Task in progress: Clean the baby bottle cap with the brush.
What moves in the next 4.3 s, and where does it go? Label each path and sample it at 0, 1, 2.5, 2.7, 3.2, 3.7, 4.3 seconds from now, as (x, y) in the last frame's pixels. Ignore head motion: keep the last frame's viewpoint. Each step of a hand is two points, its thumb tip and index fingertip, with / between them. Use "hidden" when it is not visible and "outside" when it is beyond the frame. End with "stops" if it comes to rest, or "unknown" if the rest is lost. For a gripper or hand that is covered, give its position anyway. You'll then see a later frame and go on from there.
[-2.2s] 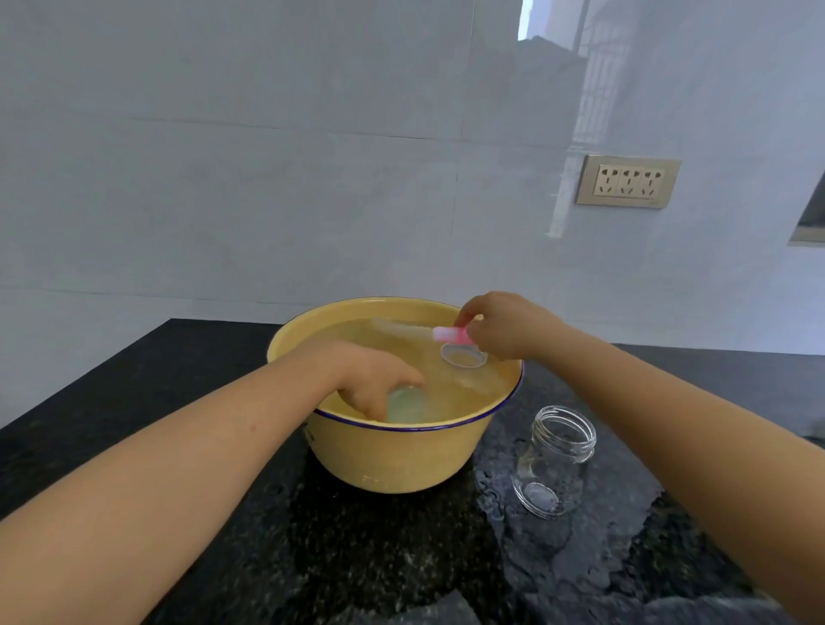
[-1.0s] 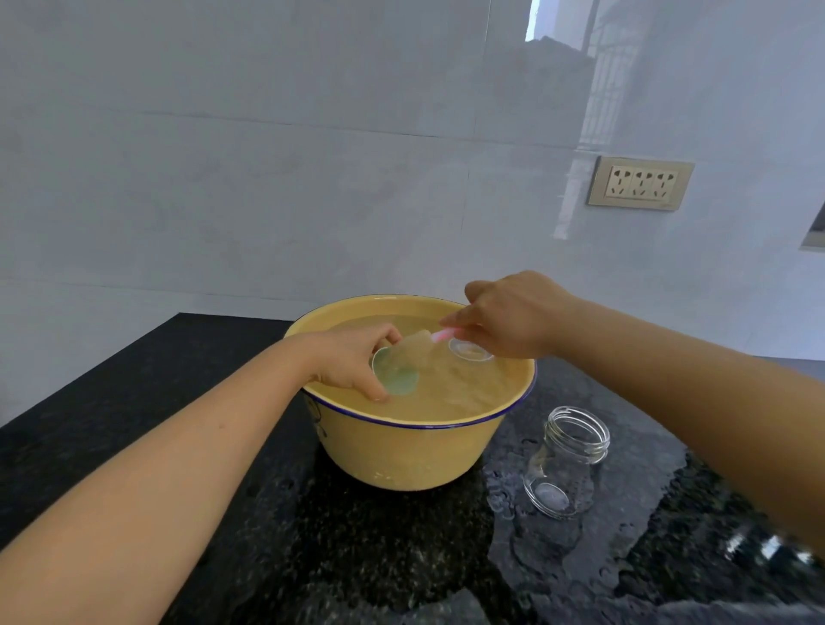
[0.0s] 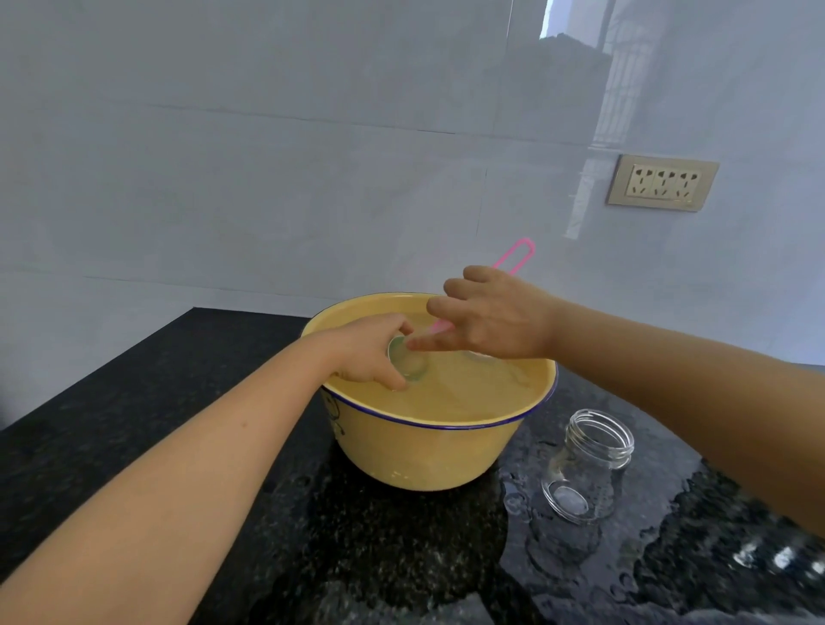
mint green bottle cap: (406, 357) (404, 339) (405, 350) (402, 355) (398, 371) (397, 339) (410, 305)
pink-handled sponge bottle brush: (451, 320) (452, 358) (457, 361) (468, 362) (497, 349) (465, 344) (479, 329)
left hand: (409, 383)/(418, 339) (404, 366)/(413, 311) (415, 379)/(418, 332) (414, 381)/(412, 341) (401, 379)/(401, 347) (400, 324)/(399, 337) (396, 292)/(396, 304)
right hand: (445, 314)/(411, 335) (416, 360)/(468, 375) (453, 359)/(453, 371) (459, 361)/(443, 360) (493, 343)/(475, 338) (469, 338)/(427, 302) (463, 300)/(426, 269)

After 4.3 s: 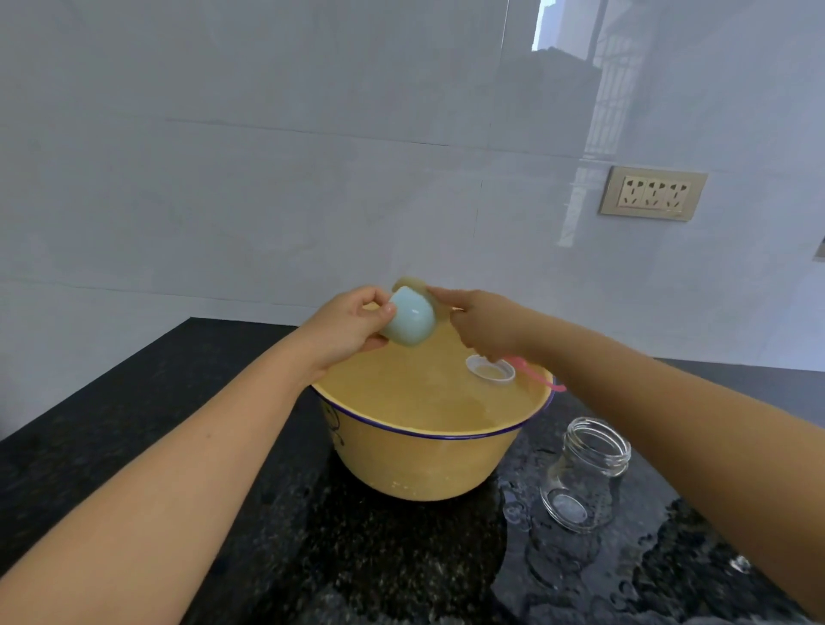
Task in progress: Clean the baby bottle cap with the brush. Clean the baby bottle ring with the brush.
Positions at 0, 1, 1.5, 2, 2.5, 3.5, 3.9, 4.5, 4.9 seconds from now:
mint green bottle cap: (409, 316) (418, 319) (412, 324) (418, 305) (420, 318) (474, 346) (496, 436) (482, 552) (482, 552)
pink-handled sponge bottle brush: (477, 339) (490, 339) (469, 330) (510, 369) (471, 400) stops
left hand: (395, 302)/(395, 314) (399, 301)/(410, 308) (401, 306)/(412, 298) (394, 294)/(400, 292) (405, 323)/(417, 319) (468, 332)/(465, 330) (535, 487)/(511, 393) (509, 607)/(499, 519) (485, 567)/(479, 485)
right hand: (461, 310)/(425, 279) (466, 310)/(439, 280) (460, 329)/(415, 277) (460, 341)/(432, 336) (438, 347)/(442, 290) (471, 354)/(482, 319) (524, 482)/(506, 378) (554, 461)/(537, 455) (517, 403)/(495, 392)

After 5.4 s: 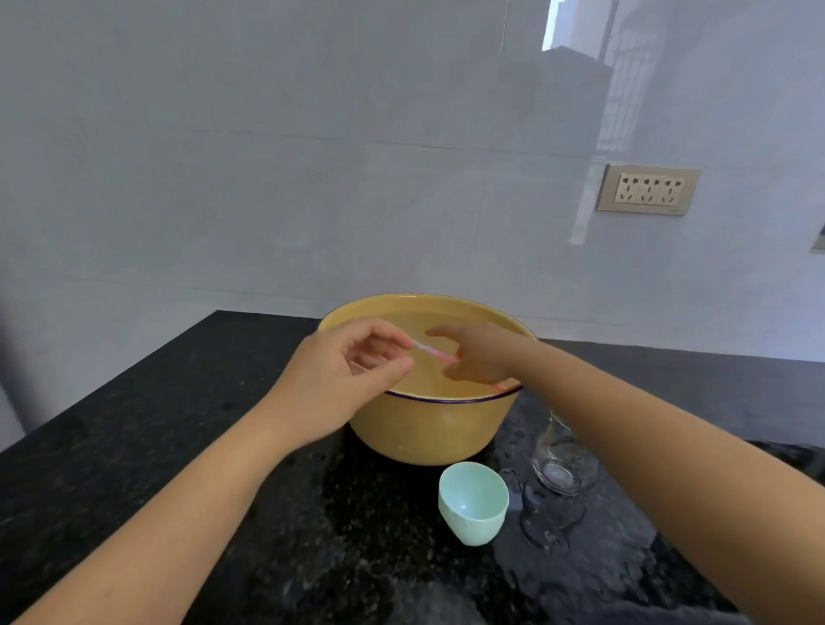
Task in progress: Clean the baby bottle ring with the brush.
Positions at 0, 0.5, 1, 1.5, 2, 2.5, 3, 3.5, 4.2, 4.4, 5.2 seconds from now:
pink-handled sponge bottle brush: (446, 357) (485, 343) (500, 348) (495, 352) (488, 325) (477, 314) (487, 330) (452, 326) (488, 340) (478, 358) (492, 321)
white bottle ring: (482, 336) (482, 336) (462, 328) (439, 343) (403, 362) (415, 350) (407, 341) (405, 338) (409, 339) (409, 340) (406, 333)
left hand: (412, 362)/(418, 350) (433, 328)/(436, 322) (446, 344)/(462, 326) (447, 350)/(426, 349) (402, 379)/(404, 354) (409, 376)/(426, 337) (410, 363)/(418, 321) (400, 366)/(420, 342) (414, 362)/(422, 321) (403, 361)/(419, 317) (413, 351)/(409, 313)
right hand: (444, 367)/(427, 327) (503, 333)/(461, 341) (496, 339)/(474, 350) (479, 347)/(472, 345) (487, 345)/(481, 333) (465, 312)/(456, 302) (472, 322)/(480, 325) (449, 348)/(482, 348) (479, 328)/(474, 338) (472, 344)/(476, 354) (479, 316)/(470, 316)

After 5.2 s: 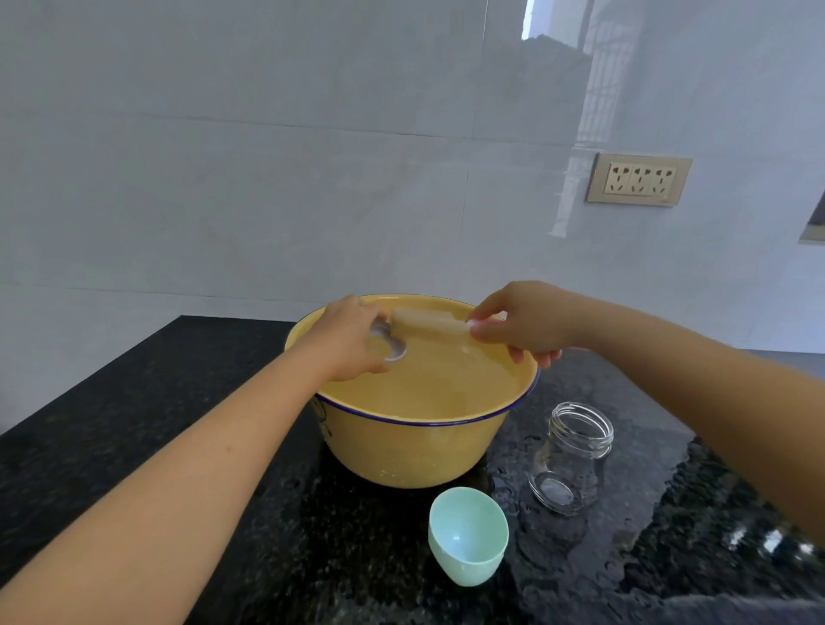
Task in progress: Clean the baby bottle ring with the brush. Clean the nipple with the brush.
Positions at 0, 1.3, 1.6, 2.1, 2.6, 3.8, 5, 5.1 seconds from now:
pink-handled sponge bottle brush: (483, 329) (412, 331) (450, 332) (435, 361) (458, 334) (446, 377) stops
white bottle ring: (387, 341) (381, 334) (394, 308) (386, 286) (406, 310) (427, 308) (593, 414) (590, 417)
left hand: (396, 360)/(391, 317) (380, 316)/(382, 318) (387, 310)/(390, 304) (382, 306)/(384, 305) (405, 331)/(399, 334) (403, 306)/(429, 306) (496, 393)/(492, 389) (488, 386)/(489, 384)
right hand: (468, 321)/(458, 320) (406, 314)/(379, 278) (425, 292)/(397, 278) (389, 326)/(386, 342) (421, 312)/(430, 312) (411, 330)/(427, 266) (581, 427)/(573, 406) (579, 431)/(571, 409)

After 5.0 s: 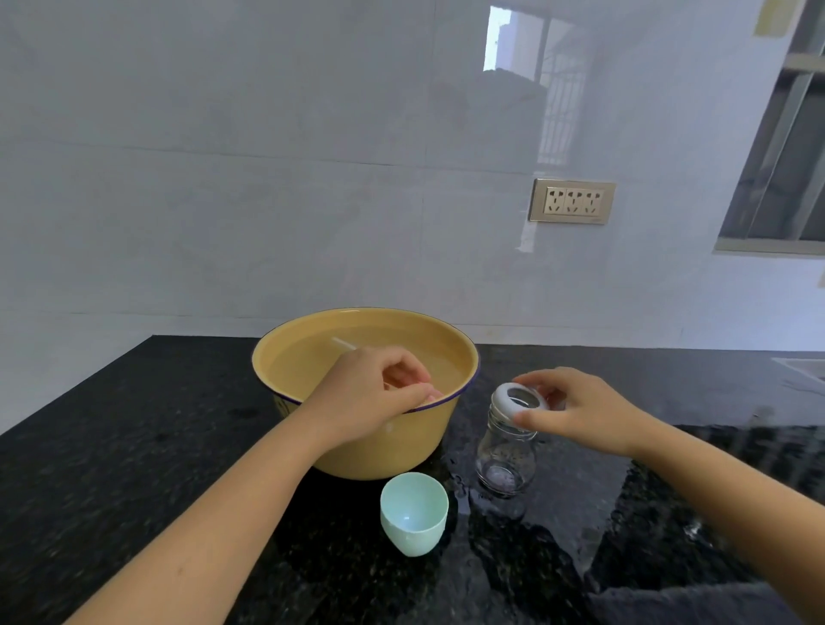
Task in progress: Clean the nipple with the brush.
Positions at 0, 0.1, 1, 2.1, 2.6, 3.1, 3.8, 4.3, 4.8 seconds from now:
pink-handled sponge bottle brush: (384, 369) (384, 369) (388, 366) (421, 340) stops
clear silicone nipple: hidden hidden hidden hidden hidden hidden (381, 379) (356, 354) (362, 333)
left hand: (434, 386)/(431, 383) (427, 381)/(429, 380) (341, 353)/(342, 350) (362, 390)/(374, 362) (399, 419)/(423, 389) (397, 395)/(428, 374) (382, 394)/(400, 374) (374, 336)/(376, 355) (352, 328)/(361, 324)
right hand: (510, 414)/(504, 397) (507, 417)/(502, 399) (380, 368)/(381, 348) (422, 335)/(415, 338) (435, 333)/(411, 325) stops

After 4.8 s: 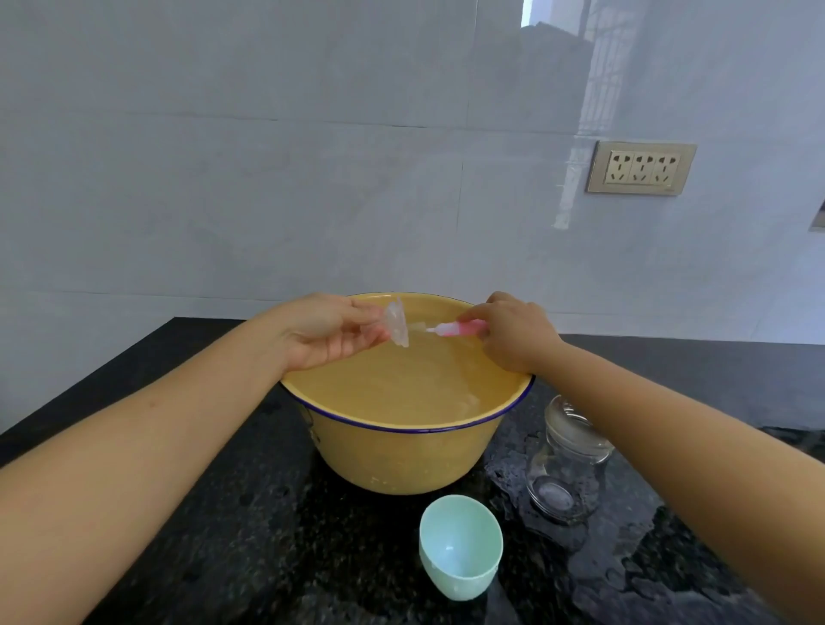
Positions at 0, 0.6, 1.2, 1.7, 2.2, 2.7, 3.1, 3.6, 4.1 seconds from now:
pink-handled sponge bottle brush: (463, 329) (463, 328) (462, 339) (466, 324) (460, 309) (421, 306) (450, 325) (458, 344) (432, 333)
clear silicone nipple: (394, 323) (393, 322) (381, 357) (370, 363) (366, 349) (379, 354) (377, 354) (381, 359) (374, 362)
left hand: (383, 317)/(393, 313) (407, 314)/(395, 300) (387, 380)/(377, 352) (364, 385)/(370, 338) (373, 382)/(380, 332) (369, 376)/(398, 339) (382, 381)/(398, 338) (388, 388)/(408, 335) (370, 380)/(372, 370)
right hand: (485, 323)/(454, 310) (481, 323)/(453, 312) (443, 337)/(437, 323) (460, 325)/(447, 315) (483, 298)/(447, 307) (408, 297)/(382, 304) (432, 305)/(431, 308) (449, 354)/(448, 342) (450, 335)/(452, 352)

